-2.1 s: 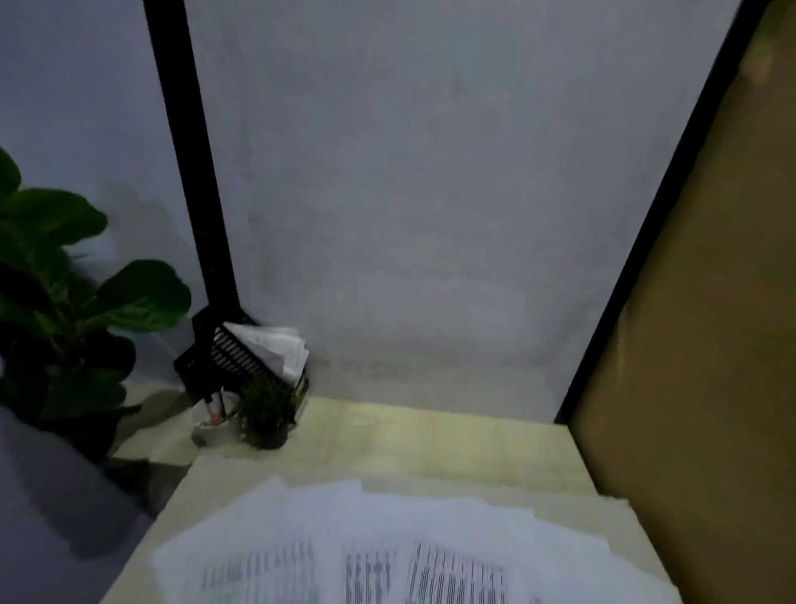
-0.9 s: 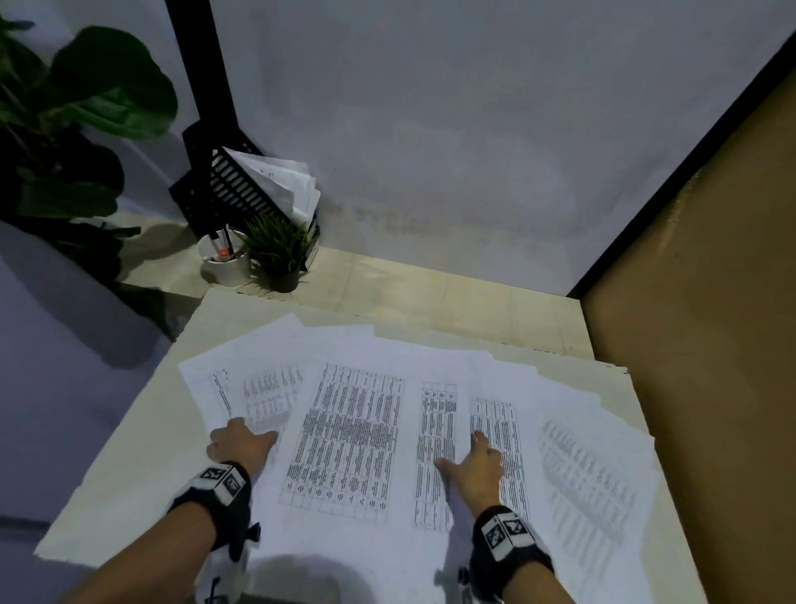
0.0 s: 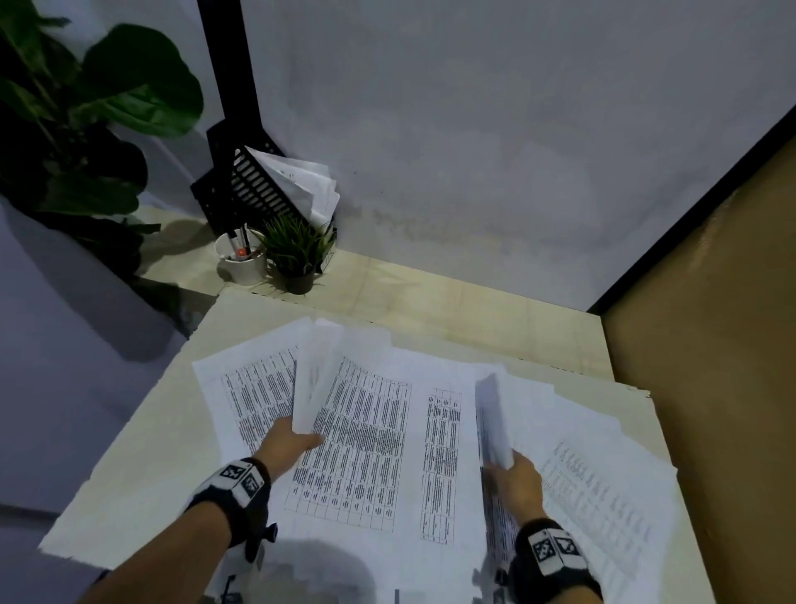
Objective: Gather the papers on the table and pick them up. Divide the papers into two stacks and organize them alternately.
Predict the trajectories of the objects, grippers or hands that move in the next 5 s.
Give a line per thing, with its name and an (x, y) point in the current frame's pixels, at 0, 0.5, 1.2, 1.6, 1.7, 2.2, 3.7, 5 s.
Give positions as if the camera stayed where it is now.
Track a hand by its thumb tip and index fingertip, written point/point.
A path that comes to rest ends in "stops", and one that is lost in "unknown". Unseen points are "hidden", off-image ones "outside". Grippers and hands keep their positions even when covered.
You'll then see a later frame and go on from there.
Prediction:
stack of printed papers: (373, 446) (358, 469) (351, 397) (375, 349) (376, 364) (384, 385) (418, 405) (403, 417)
bunch of faintly printed sheets: (597, 504) (597, 504) (597, 504) (597, 504) (597, 504) (597, 504) (597, 504) (573, 528)
left hand: (325, 438)/(316, 423) (326, 448)/(300, 436) (308, 402)/(294, 373) (320, 386)/(324, 341) (332, 388)/(330, 337) (353, 400)/(349, 363) (381, 437)/(363, 455) (374, 446)/(357, 463)
right hand: (479, 468)/(490, 468) (421, 480)/(436, 475) (408, 431)/(420, 410) (421, 379)/(433, 371) (422, 382)/(436, 357) (429, 389)/(445, 357) (502, 411)/(504, 400) (653, 546)/(646, 538)

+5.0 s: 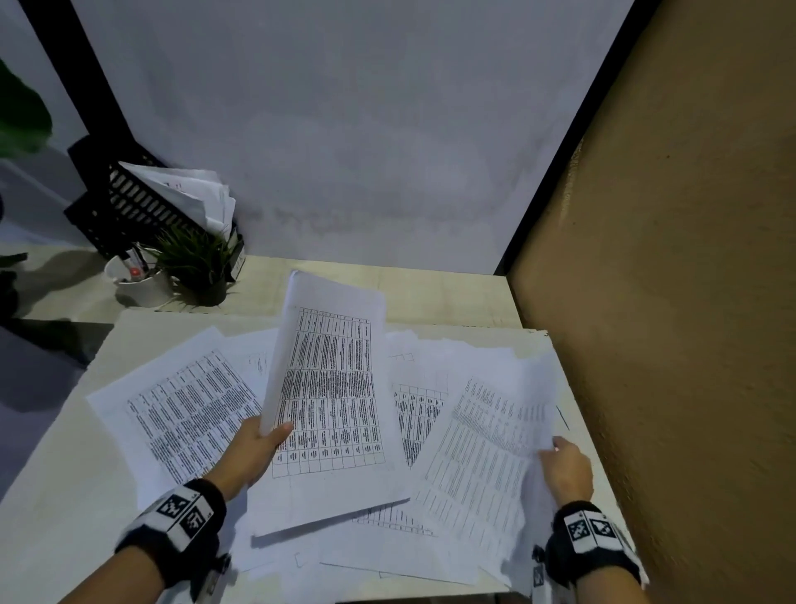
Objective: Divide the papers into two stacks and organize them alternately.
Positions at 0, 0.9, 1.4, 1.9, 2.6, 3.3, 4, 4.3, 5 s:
stack of printed papers: (330, 399) (329, 395) (345, 385) (323, 396) (388, 345) (355, 405) (270, 428) (281, 404) (281, 398)
bunch of faintly printed sheets: (485, 455) (599, 344) (487, 382) (457, 391) hidden hidden hidden hidden hidden
bunch of white printed sheets: hidden hidden hidden hidden (484, 403) (484, 403) (434, 381) (425, 359) (405, 423)
left hand: (291, 424)/(274, 443) (288, 415)/(270, 434) (318, 398)/(310, 406) (309, 417)/(299, 426) (328, 385)/(326, 363) (307, 393)/(312, 402) (220, 422)/(214, 442) (228, 402)/(234, 408) (235, 398)/(236, 405)
right hand: (551, 451)/(548, 448) (694, 373)/(688, 365) (564, 397)/(559, 387) (522, 403)/(516, 392) (425, 394)/(436, 368) (405, 381)/(404, 373) (423, 436)/(437, 403) (464, 398)/(458, 380) (433, 461)/(453, 448)

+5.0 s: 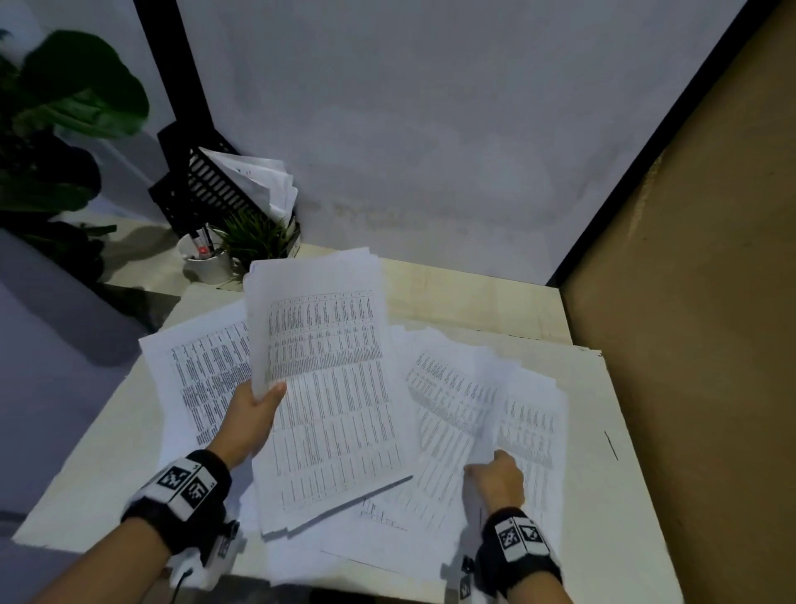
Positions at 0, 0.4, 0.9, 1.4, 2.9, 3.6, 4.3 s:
stack of printed papers: (327, 386) (316, 404) (325, 405) (323, 408) (410, 367) (394, 358) (388, 360)
bunch of white printed sheets: (454, 430) (459, 431) (475, 419) (506, 401) hidden hidden hidden
left hand: (285, 381)/(285, 387) (271, 397)/(274, 400) (280, 395)/(285, 399) (277, 398)/(284, 403) (340, 333)/(356, 330) (343, 338)/(341, 306) (353, 340)/(349, 312)
right hand: (468, 470)/(490, 460) (504, 451)/(514, 451) (541, 428)/(529, 444) (580, 409)/(572, 423) (473, 388)/(478, 354) (450, 341)/(462, 327) (430, 347)/(436, 332)

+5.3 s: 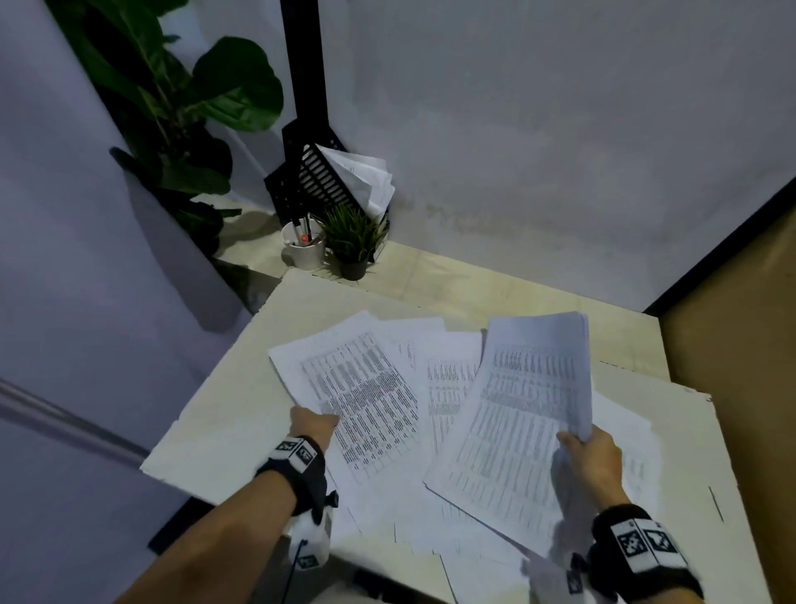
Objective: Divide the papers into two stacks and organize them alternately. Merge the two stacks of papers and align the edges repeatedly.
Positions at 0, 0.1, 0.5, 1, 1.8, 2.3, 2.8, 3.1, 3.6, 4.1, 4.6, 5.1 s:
stack of printed papers: (520, 430) (521, 432) (528, 440) (526, 388) (482, 297) (478, 353) (476, 361) (475, 362) (470, 354) (466, 357) (409, 368) (421, 379)
bunch of sheets with dark tables: (361, 401) (368, 396) (369, 360) (347, 260) hidden hidden hidden hidden hidden hidden hidden hidden
bunch of sheets with dark tables: (631, 448) (631, 448) (631, 448) (631, 448) (631, 448) (631, 448) (631, 448) (631, 448) (631, 448) (631, 448) (573, 448) (591, 441)
left hand: (340, 416)/(304, 415) (347, 414)/(317, 410) (339, 380)/(335, 381) (315, 293)/(314, 280) (428, 328)/(411, 316) (441, 350)/(436, 312) (446, 317)/(458, 279) (444, 284)/(460, 279) (433, 327)/(429, 296) (423, 356)/(412, 366) (371, 372)/(360, 389) (381, 387)/(371, 405)
right hand: (566, 432)/(568, 435) (566, 433)/(569, 437) (581, 446)/(580, 450) (565, 391)/(568, 394) (532, 343)/(553, 320) (528, 352)/(545, 329) (552, 330)/(561, 322) (569, 308)/(558, 314) (525, 346)/(532, 331) (523, 354)/(524, 349) (587, 492)/(625, 511) (649, 470)/(646, 471)

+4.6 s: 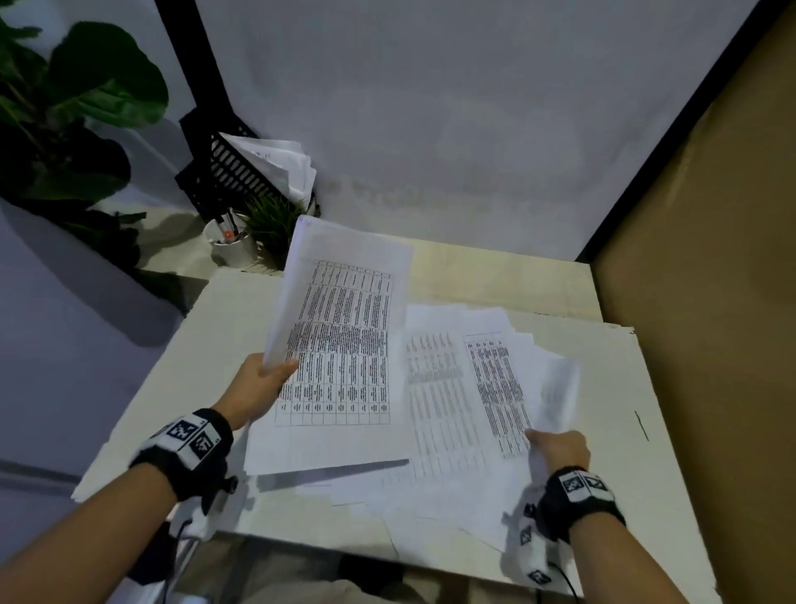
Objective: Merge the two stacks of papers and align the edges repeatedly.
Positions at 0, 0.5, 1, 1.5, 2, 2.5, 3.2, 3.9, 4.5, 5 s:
stack of printed papers: (336, 349) (348, 358) (368, 359) (400, 344) (409, 310) (392, 352) (394, 359) (305, 373) (279, 386) (282, 399)
bunch of sheets with dark tables: (507, 399) (518, 391) (640, 312) (399, 326) hidden hidden hidden hidden hidden hidden
bunch of sheets with light tables: (438, 408) (438, 408) (438, 408) (438, 408) (438, 408) (438, 408) (438, 408) (428, 409) (399, 404) (400, 404)
left hand: (297, 359)/(288, 378) (308, 372)/(300, 391) (330, 372)/(322, 390) (353, 329)/(371, 337) (374, 352)/(367, 324) (342, 345)/(349, 302) (356, 348)/(353, 311) (260, 380)/(262, 394) (228, 395)/(233, 405) (228, 410)/(234, 414)
right hand: (525, 437)/(562, 448) (572, 406)/(571, 408) (730, 347)/(721, 339) (476, 368)/(478, 352) (446, 353)/(457, 333) (443, 335)/(457, 305) (435, 346)/(443, 324) (466, 420)/(512, 411) (426, 421)/(491, 399) (434, 429)/(483, 418)

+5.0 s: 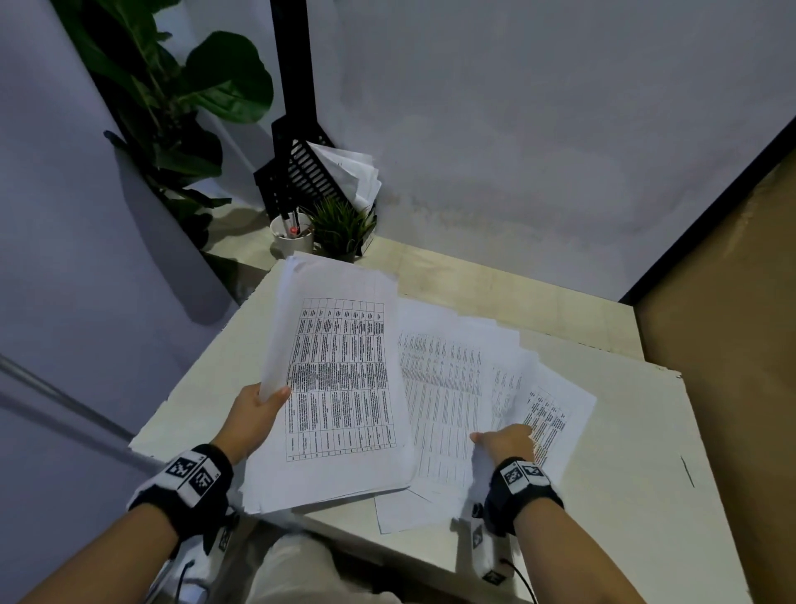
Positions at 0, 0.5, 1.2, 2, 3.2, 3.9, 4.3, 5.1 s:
stack of printed papers: (336, 384) (330, 390) (380, 361) (358, 364) (468, 311) (461, 330) (459, 344) (453, 350)
bunch of sheets with light tables: (450, 405) (466, 412) (610, 330) (547, 326) hidden hidden hidden hidden
left hand: (288, 385)/(289, 391) (283, 394)/(287, 402) (337, 362)/(334, 358) (323, 357)/(321, 369) (400, 325)/(405, 309) (418, 330)/(412, 323) (417, 331)/(407, 303) (397, 262)/(409, 260)
right hand: (473, 439)/(522, 437) (511, 440)/(518, 431) (677, 404)/(682, 386) (594, 396)/(593, 382) (513, 377)/(518, 358) (502, 355)/(506, 346) (507, 338)/(518, 324) (545, 278)/(520, 301)

